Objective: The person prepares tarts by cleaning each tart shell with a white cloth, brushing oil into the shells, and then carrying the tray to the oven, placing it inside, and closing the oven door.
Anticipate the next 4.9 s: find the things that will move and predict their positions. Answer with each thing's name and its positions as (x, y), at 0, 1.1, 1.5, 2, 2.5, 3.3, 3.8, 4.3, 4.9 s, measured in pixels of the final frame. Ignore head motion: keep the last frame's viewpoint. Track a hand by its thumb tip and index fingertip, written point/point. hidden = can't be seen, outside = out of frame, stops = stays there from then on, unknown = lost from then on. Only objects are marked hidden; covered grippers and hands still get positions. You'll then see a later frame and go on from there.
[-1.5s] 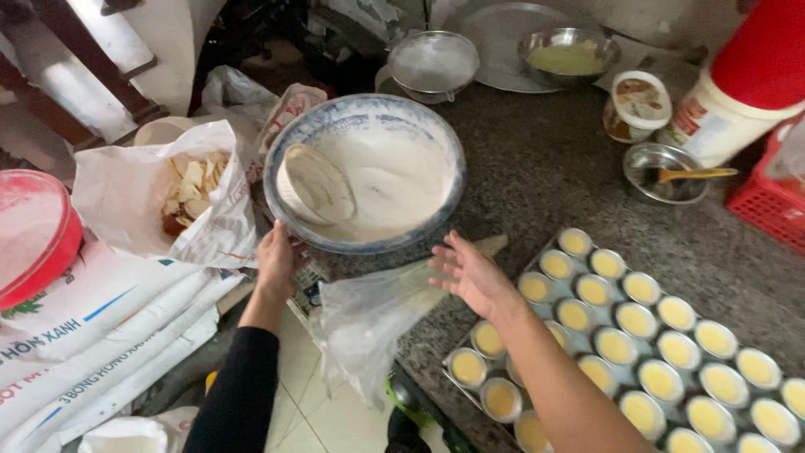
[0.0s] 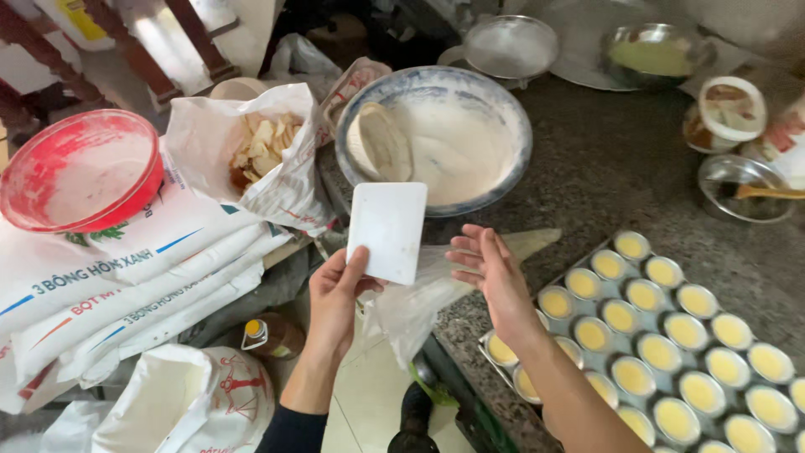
white plastic dough scraper: (386, 232) outside outside hidden hidden hidden hidden hidden hidden
left hand: (360, 251)/(377, 257) outside outside unknown
right hand: (490, 233)/(466, 231) outside unknown

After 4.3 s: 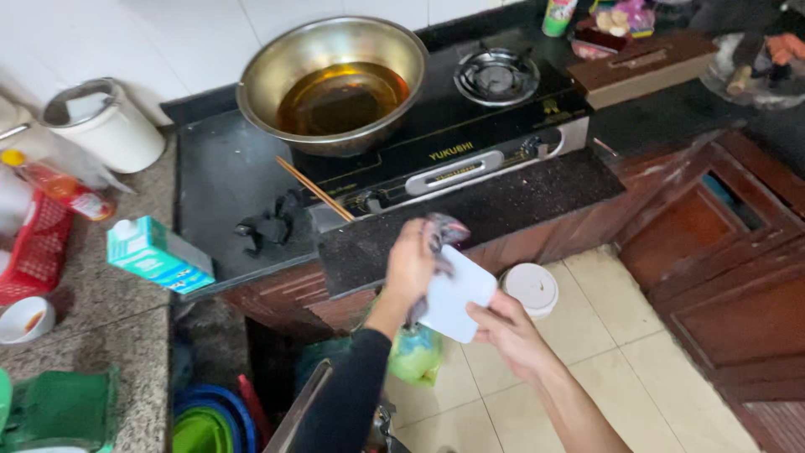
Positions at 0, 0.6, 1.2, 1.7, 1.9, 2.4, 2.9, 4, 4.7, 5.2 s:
white plastic dough scraper: (457, 294) (487, 280) (447, 290) (440, 299) (496, 299) (557, 292) (241, 338) outside outside outside
purple patterned cloth: (441, 239) (427, 302) (433, 354) (468, 278) (461, 290) (445, 239) (457, 226) stops
left hand: (429, 228)/(428, 227) (423, 303)/(420, 276) (428, 302)/(437, 292) (467, 310)/(478, 278) (459, 310)/(475, 279) (472, 252)/(480, 230) (243, 386)/(243, 369) outside outside outside
right hand: (472, 308)/(463, 290) (504, 295)/(501, 270) (496, 307)/(490, 270) (468, 317)/(459, 286) (510, 313)/(502, 288) (577, 308)/(575, 285) (261, 354)/(251, 329) outside outside outside

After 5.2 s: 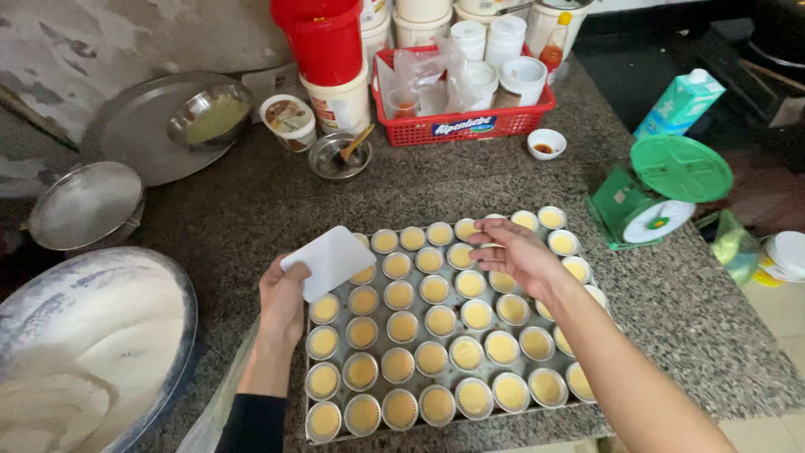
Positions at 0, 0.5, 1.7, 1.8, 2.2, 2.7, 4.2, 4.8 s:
white plastic dough scraper: (328, 262) (284, 249) (375, 325) (372, 337) (315, 331) (347, 307) (319, 228) (313, 234)
small steel bowl of oil: (340, 156) (340, 156) (424, 247) (432, 260) (444, 272) (417, 271) (383, 247) (373, 240)
wooden-handled pastry brush: (355, 143) (355, 143) (443, 252) (451, 267) (464, 290) (437, 283) (387, 253) (375, 245)
left hand: (307, 269)/(308, 259) (251, 252)/(253, 245) (382, 270)/(391, 282) (389, 279)/(400, 286) (308, 275)/(341, 280) (312, 287)/(330, 291) (310, 242)/(306, 226) (309, 245)/(305, 234)
right hand: (490, 227)/(477, 227) (372, 182)/(372, 186) (440, 248)/(461, 234) (451, 257)/(472, 235) (463, 277)/(476, 254) (432, 269)/(441, 252) (391, 246)/(402, 230) (380, 240)/(396, 223)

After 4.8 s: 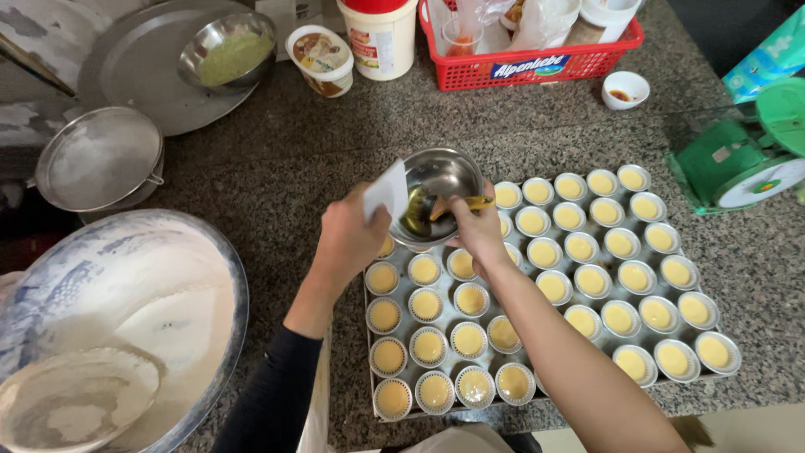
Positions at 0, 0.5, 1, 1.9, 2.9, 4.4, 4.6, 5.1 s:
white plastic dough scraper: (386, 193) (369, 186) (382, 202) (372, 230) (382, 293) (425, 286) (419, 319) (369, 351)
small steel bowl of oil: (434, 196) (469, 194) (472, 198) (471, 209) (479, 229) (468, 284) (453, 288) (458, 299)
wooden-handled pastry brush: (455, 205) (489, 207) (494, 211) (494, 222) (503, 239) (492, 290) (477, 294) (484, 303)
left hand: (384, 206)/(375, 193) (366, 195)/(354, 188) (366, 209)/(370, 200) (373, 239)/(365, 234) (362, 301)/(368, 291) (425, 306)/(412, 299) (420, 338)/(412, 321) (373, 367)/(356, 357)
right hand: (454, 198)/(467, 178) (489, 199)/(502, 187) (493, 201)/(508, 188) (494, 213)/(503, 204) (503, 232)/(510, 219) (489, 282)/(492, 264) (474, 286)/(476, 259) (482, 299)/(487, 271)

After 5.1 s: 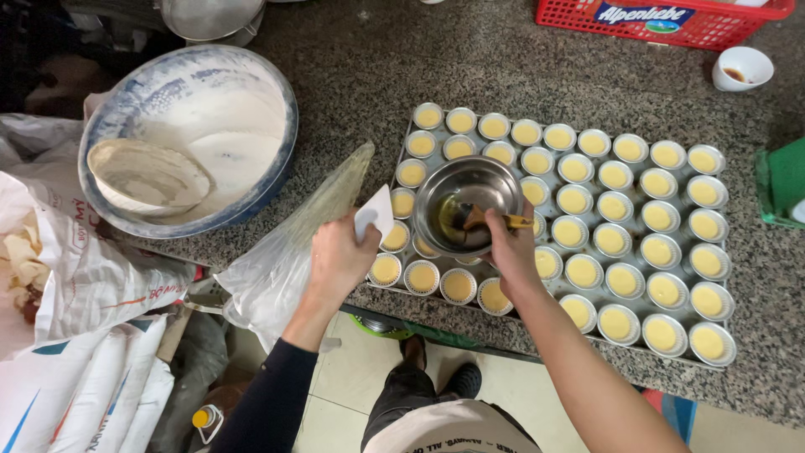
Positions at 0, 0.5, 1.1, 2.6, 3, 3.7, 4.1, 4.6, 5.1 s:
white plastic dough scraper: (374, 215) (395, 231) (377, 269) (436, 236) (431, 200) (446, 198) (503, 154) (490, 146) (450, 150)
small steel bowl of oil: (469, 208) (487, 212) (489, 212) (545, 214) (551, 209) (552, 201) (537, 190) (522, 165) (544, 175)
wooden-handled pastry brush: (492, 219) (509, 225) (512, 224) (568, 233) (574, 229) (573, 221) (554, 207) (542, 185) (563, 194)
left hand: (372, 226)/(362, 219) (379, 241)/(386, 231) (365, 279)/(375, 266) (420, 247)/(424, 233) (428, 217)/(423, 204) (433, 200)/(440, 192) (496, 167)/(489, 160) (479, 158)/(481, 144) (445, 158)/(437, 153)
right hand: (490, 211)/(507, 193) (510, 217)/(523, 203) (512, 215)/(522, 204) (571, 225)/(578, 216) (575, 219)/(587, 209) (576, 212)/(593, 202) (560, 194)/(577, 177) (546, 178)/(558, 165) (565, 186)/(584, 181)

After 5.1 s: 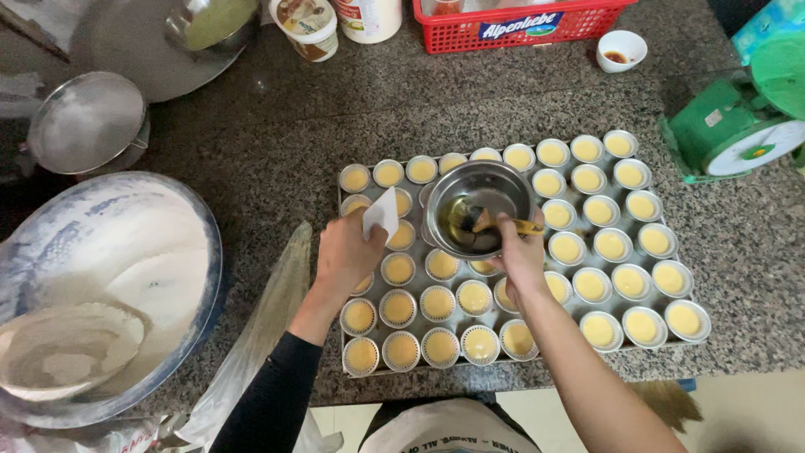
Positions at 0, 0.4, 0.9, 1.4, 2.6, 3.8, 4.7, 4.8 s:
white plastic dough scraper: (381, 215) (388, 217) (387, 192) (386, 182) (414, 157) (475, 165) (415, 173) (422, 180)
small steel bowl of oil: (479, 209) (492, 206) (491, 197) (493, 193) (507, 198) (502, 176) (520, 168) (523, 168)
wooden-handled pastry brush: (502, 223) (514, 221) (513, 213) (514, 209) (528, 214) (524, 189) (543, 182) (545, 182)
left hand: (378, 226)/(369, 221) (380, 229)/(379, 219) (373, 196)/(379, 188) (383, 193)/(376, 184) (401, 161)/(400, 153) (469, 177)/(465, 172) (411, 185)/(405, 180) (415, 187)/(413, 174)
right hand: (501, 216)/(517, 203) (515, 212)/(530, 202) (514, 204)/(525, 200) (515, 200)/(526, 196) (531, 204)/(541, 200) (524, 175)/(534, 162) (545, 173)/(552, 166) (547, 173)/(554, 166)

